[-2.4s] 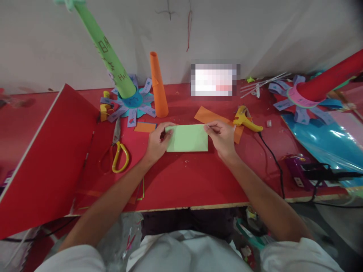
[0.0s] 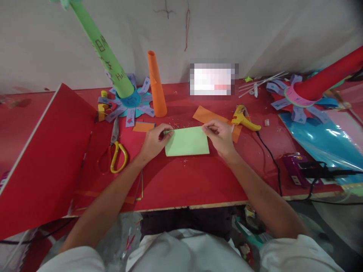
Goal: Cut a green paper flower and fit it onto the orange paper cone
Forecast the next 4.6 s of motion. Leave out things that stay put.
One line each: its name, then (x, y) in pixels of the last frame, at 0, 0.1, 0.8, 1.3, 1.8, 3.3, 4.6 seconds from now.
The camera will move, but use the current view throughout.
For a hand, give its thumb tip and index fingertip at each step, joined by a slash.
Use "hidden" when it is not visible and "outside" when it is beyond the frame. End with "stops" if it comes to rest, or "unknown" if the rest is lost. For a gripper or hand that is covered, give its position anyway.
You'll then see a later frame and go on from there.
light green folded paper: (187, 142) (188, 144) (184, 159) (177, 147) (183, 140) (180, 140) (179, 140)
left hand: (172, 132)/(172, 132) (174, 135)/(174, 135) (180, 147)/(180, 150) (171, 137)/(169, 140) (171, 134)/(169, 139) stops
right hand: (201, 126)/(204, 130) (198, 128)/(202, 132) (189, 139)/(193, 142) (188, 139)/(194, 141) (189, 137)/(185, 132) (199, 129)/(208, 142) (196, 130)/(205, 135)

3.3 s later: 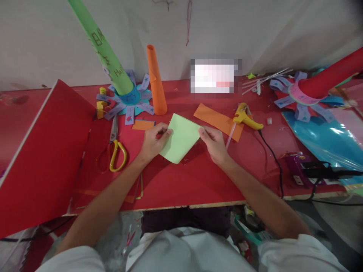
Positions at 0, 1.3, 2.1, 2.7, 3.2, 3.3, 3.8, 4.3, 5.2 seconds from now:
light green folded paper: (180, 138) (179, 139) (180, 136) (182, 137) (184, 138) (184, 137) (185, 135) (183, 134) (176, 128)
left hand: (173, 129)/(167, 136) (171, 130)/(167, 135) (170, 128)/(167, 134) (172, 130)/(168, 135) (173, 130)/(169, 136) (173, 129)/(169, 136) (173, 129)/(169, 136) (173, 128)/(167, 135) (166, 123)/(158, 133)
right hand: (200, 127)/(209, 141) (197, 129)/(206, 134) (199, 126)/(195, 129) (200, 124)/(199, 135) (196, 126)/(205, 140) (195, 126)/(205, 139) (194, 129)/(205, 141) (192, 131)/(203, 142) (184, 142)/(195, 148)

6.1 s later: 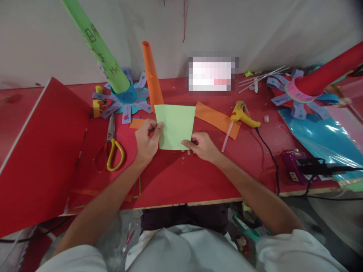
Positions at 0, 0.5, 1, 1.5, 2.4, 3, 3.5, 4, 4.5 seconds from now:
light green folded paper: (175, 127) (174, 126) (183, 137) (186, 139) (183, 150) (184, 148) stops
left hand: (163, 123)/(158, 131) (164, 124)/(158, 132) (173, 130)/(168, 136) (176, 133)/(170, 139) (177, 134)/(173, 136) (174, 130)/(170, 132) stops
right hand: (179, 142)/(184, 146) (180, 140)/(184, 142) (191, 130)/(204, 140) (199, 123)/(209, 136) (192, 129)/(196, 137) (194, 127)/(199, 136) stops

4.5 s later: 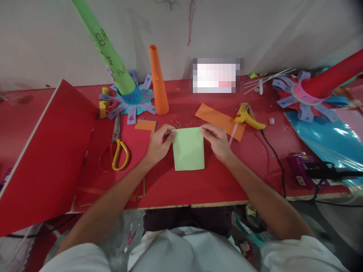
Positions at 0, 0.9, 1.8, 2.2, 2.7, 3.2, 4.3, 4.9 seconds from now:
light green folded paper: (188, 149) (190, 151) (195, 162) (193, 155) (190, 168) (192, 165) (196, 169) (183, 157)
left hand: (177, 131)/(174, 135) (178, 132)/(175, 136) (184, 141)/(182, 146) (181, 137)/(178, 142) (185, 142)/(181, 148) (186, 139)/(180, 146) (187, 143)/(182, 150) (178, 133)/(172, 140)
right hand: (199, 129)/(202, 136) (201, 127)/(207, 138) (190, 137)/(203, 144) (189, 140)/(186, 133) (187, 145)/(186, 150) (190, 140)/(195, 151) (186, 138)/(196, 149) (189, 143)/(191, 156)

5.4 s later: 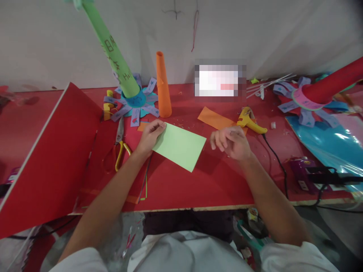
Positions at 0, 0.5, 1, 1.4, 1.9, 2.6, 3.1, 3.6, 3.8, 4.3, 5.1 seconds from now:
light green folded paper: (179, 147) (191, 158) (192, 160) (196, 158) (195, 158) (192, 166) (192, 167) (191, 167) (191, 166) (195, 140) (189, 141)
left hand: (169, 125)/(164, 131) (183, 137)/(180, 142) (184, 139)/(182, 141) (186, 141)/(186, 139) (186, 141)/(187, 139) (190, 148)/(189, 147) (192, 149)/(189, 149) (192, 150)/(189, 150) (193, 148)/(189, 147) (185, 139)/(179, 142) (173, 126)/(172, 137)
right hand: (225, 130)/(224, 148) (192, 145)/(200, 152) (193, 141)/(206, 148) (196, 137)/(209, 144) (196, 137)/(207, 145) (188, 145)/(197, 149) (187, 146)/(196, 150) (187, 146)/(196, 150) (187, 146)/(197, 150) (212, 124)/(214, 135) (205, 131)/(202, 133)

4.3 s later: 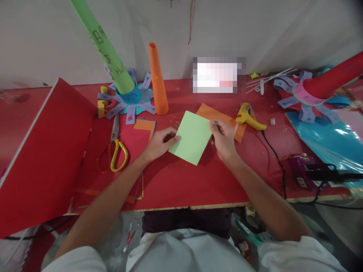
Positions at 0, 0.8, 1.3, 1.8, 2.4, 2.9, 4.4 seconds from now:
light green folded paper: (192, 138) (185, 139) (179, 121) (180, 125) (171, 143) (192, 157) (177, 130)
left hand: (181, 137)/(175, 140) (169, 124)/(168, 135) (180, 133)/(178, 139) (177, 134)/(177, 138) (186, 140)/(176, 116) (186, 141)/(193, 133) (121, 150)/(107, 138)
right hand: (208, 121)/(211, 132) (202, 128)/(199, 130) (192, 133)/(195, 140) (204, 125)/(201, 139) (182, 146)/(183, 133) (188, 140)/(185, 127) (190, 137)/(201, 146)

